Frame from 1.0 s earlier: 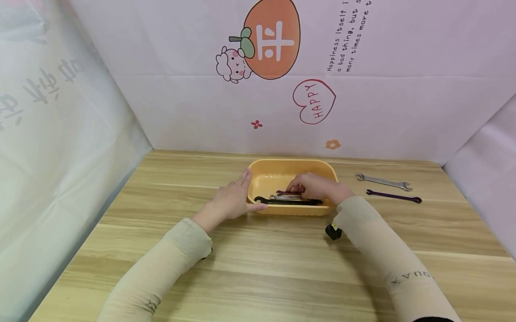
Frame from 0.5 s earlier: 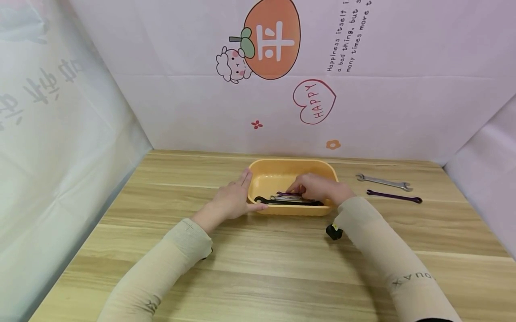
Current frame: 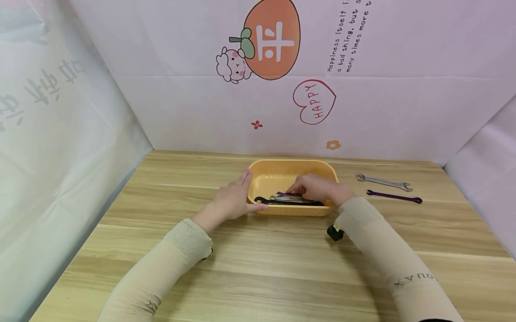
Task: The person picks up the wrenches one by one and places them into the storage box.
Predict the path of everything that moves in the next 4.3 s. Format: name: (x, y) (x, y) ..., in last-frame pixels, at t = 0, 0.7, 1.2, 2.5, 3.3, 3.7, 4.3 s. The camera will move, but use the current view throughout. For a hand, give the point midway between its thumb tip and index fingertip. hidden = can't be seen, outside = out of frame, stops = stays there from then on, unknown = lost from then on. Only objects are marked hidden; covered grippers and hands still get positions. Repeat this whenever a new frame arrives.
right hand: (300, 193) (299, 194) (300, 193) (323, 180) (348, 176) (360, 183) (376, 191)

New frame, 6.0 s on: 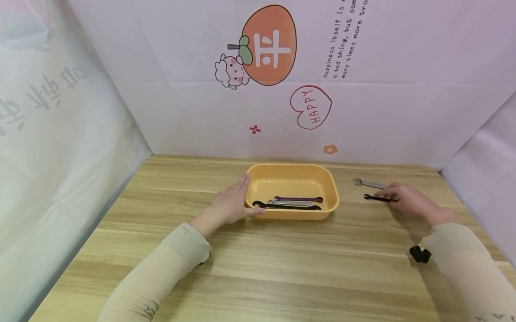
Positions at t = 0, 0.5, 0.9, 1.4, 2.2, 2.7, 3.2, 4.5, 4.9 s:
purple combination wrench: (390, 199) (391, 200) (390, 200) (390, 199) (391, 199) (390, 197) (385, 195) (367, 186) (360, 183)
right hand: (390, 198) (390, 198) (391, 199) (390, 199) (390, 197) (388, 197) (381, 196) (366, 187) (358, 184)

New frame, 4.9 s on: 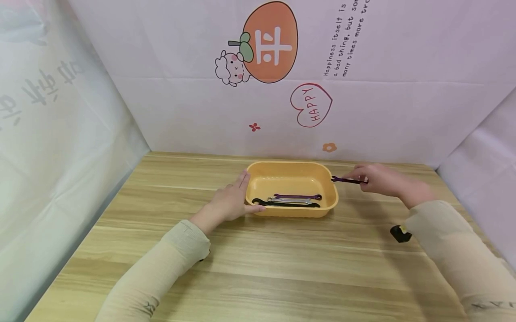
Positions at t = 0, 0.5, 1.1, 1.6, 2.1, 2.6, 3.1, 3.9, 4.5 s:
purple combination wrench: (359, 182) (346, 178) (334, 176) (322, 175) (312, 175) (304, 177) (294, 181) (285, 187) (280, 191)
right hand: (357, 182) (345, 178) (332, 178) (321, 175) (312, 176) (303, 178) (294, 182) (281, 189) (281, 192)

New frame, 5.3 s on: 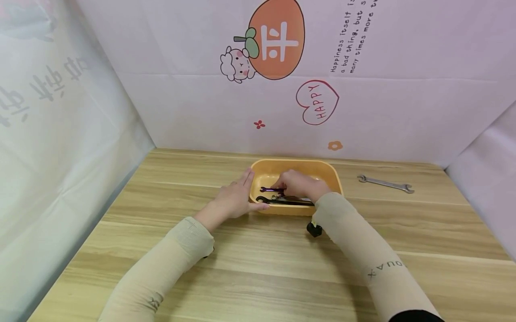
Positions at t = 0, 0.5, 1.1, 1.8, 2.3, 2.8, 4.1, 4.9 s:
right hand: (283, 191) (283, 192) (283, 191) (285, 186) (297, 182) (314, 176) (374, 172) (384, 181)

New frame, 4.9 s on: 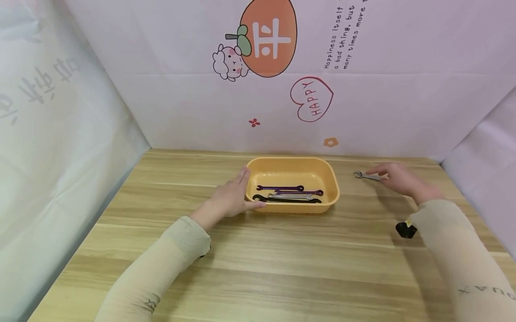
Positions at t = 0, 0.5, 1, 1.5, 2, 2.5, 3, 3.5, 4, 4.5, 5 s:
silver open-end wrench: (381, 179) (382, 179) (381, 179) (380, 179) (378, 179) (378, 181) (381, 183) (380, 184) (379, 184) (376, 181) (371, 174)

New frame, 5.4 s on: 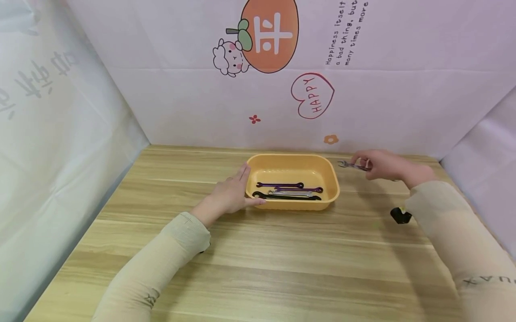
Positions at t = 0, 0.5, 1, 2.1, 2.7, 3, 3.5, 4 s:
silver open-end wrench: (365, 168) (353, 169) (339, 167) (307, 172) (297, 175) stops
right hand: (364, 171) (352, 171) (339, 170) (306, 175) (297, 178) stops

